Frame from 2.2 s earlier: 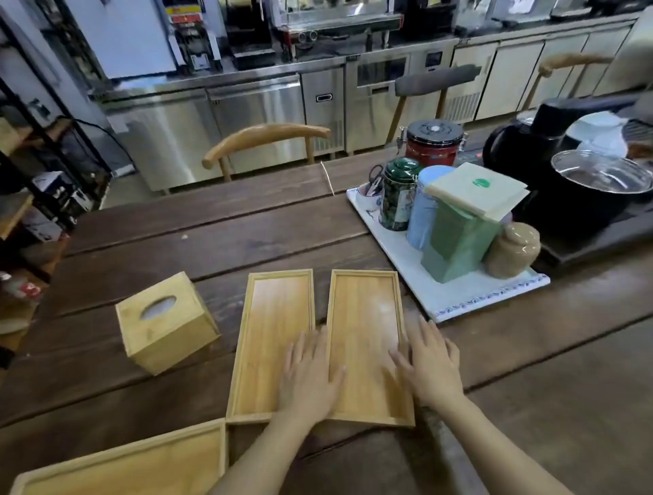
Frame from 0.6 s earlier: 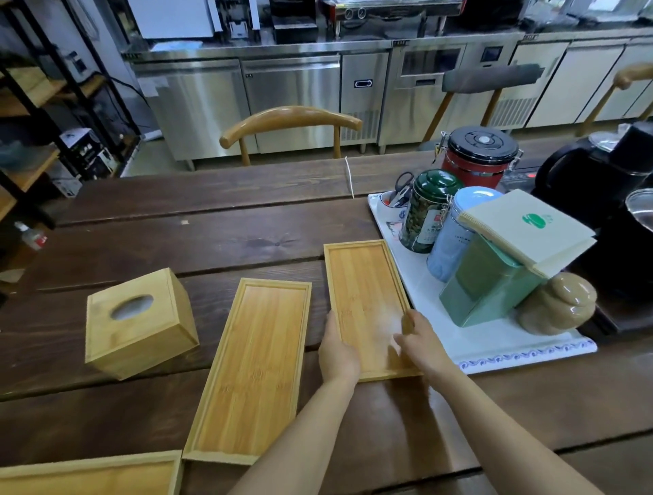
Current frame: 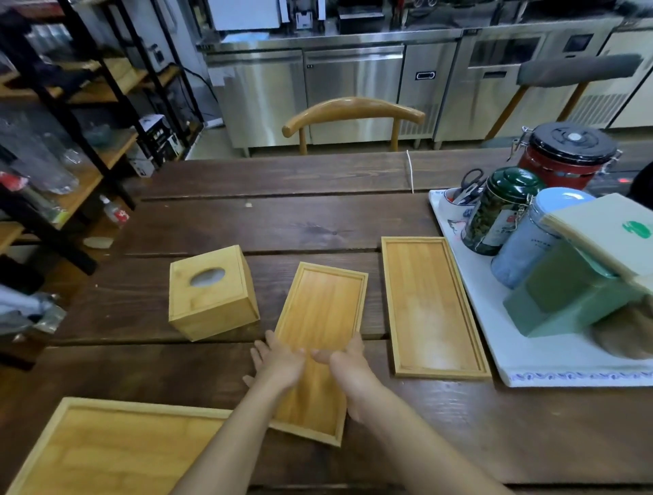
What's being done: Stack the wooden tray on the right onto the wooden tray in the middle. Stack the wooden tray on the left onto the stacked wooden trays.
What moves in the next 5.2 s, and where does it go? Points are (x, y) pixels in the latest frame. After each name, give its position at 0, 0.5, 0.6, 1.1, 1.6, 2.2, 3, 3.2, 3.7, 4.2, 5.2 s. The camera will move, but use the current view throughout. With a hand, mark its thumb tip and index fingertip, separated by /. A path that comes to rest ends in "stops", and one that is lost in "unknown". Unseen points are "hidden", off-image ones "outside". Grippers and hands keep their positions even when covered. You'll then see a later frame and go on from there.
rectangular wooden tray: (315, 342) (342, 337) (362, 322) (436, 298) (430, 300) (426, 293) (426, 293) (426, 293) (426, 293) hidden hidden
rectangular wooden tray: (122, 454) (122, 454) (122, 454) (122, 454) (122, 454) (122, 454) outside (135, 488) (205, 301) (418, 289) (433, 295)
left hand: (300, 344)/(263, 330) (309, 351)/(317, 334) (330, 333)/(334, 311) (403, 313)/(391, 284) (402, 313)/(395, 287) (124, 417)/(94, 402) outside (65, 487)/(79, 483) (177, 300)/(143, 292) (384, 312)/(369, 289) (401, 304)/(383, 284)
right hand: (312, 349)/(347, 326) (382, 330)/(382, 321) (402, 311)/(403, 298) (480, 294)/(468, 298) (469, 297)/(469, 296) (239, 368)/(245, 348) (146, 435)/(187, 412) (142, 425)/(178, 415) (263, 294)/(270, 311) (467, 304)/(473, 327) (468, 292)/(466, 288)

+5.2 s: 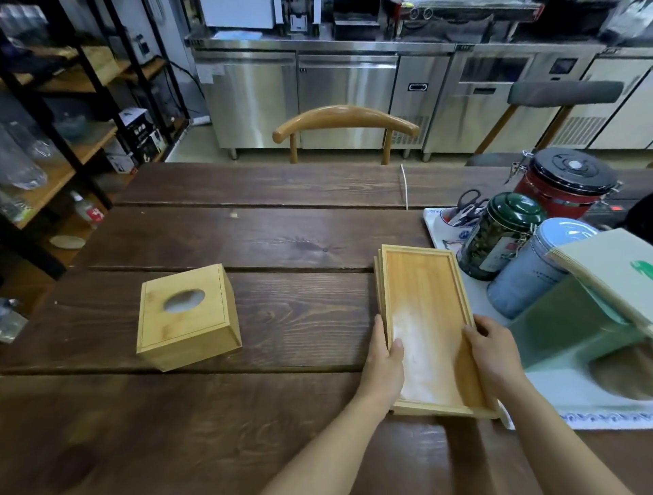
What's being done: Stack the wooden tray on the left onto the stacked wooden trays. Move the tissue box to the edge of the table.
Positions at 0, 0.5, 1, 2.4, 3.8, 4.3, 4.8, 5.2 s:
rectangular wooden tray: (431, 325) (429, 326) (431, 327) (428, 329) (429, 324) (428, 324) (432, 325) (415, 320)
left hand: (397, 336)/(377, 311) (406, 331)/(384, 308) (403, 291)/(380, 277) (390, 264)/(367, 255) (399, 295)/(376, 275) (401, 329)/(380, 300) (379, 317)/(360, 295) (185, 280)/(182, 270)
right hand: (466, 322)/(463, 317) (463, 314)/(460, 302) (452, 286)/(450, 280) (451, 291)/(444, 280) (459, 303)/(449, 285) (467, 330)/(461, 304) (466, 315)/(468, 303) (319, 285)/(322, 273)

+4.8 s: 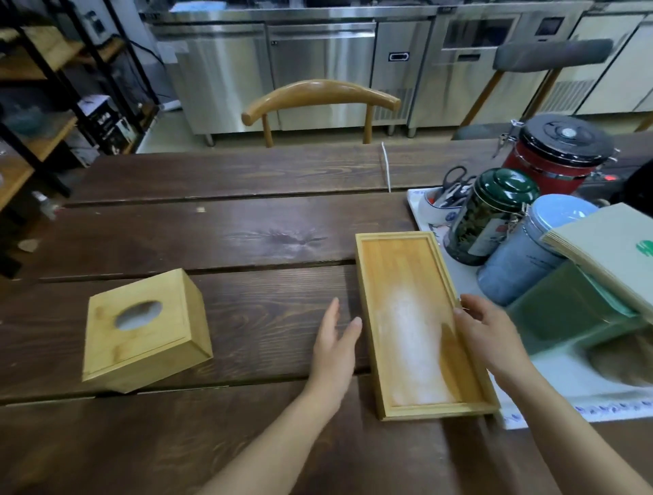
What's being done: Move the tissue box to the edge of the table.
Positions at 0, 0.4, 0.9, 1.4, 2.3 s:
rectangular wooden tray: (417, 318) (398, 317) (398, 317) (398, 317) hidden
wooden tissue box: (147, 330) (147, 330) (135, 340) outside outside
left hand: (358, 317)/(337, 292) (131, 294)/(129, 281) (119, 332)/(123, 316) outside outside
right hand: (453, 307)/(455, 293) (289, 287)/(293, 272) (153, 325)/(217, 277) outside/(25, 430) outside

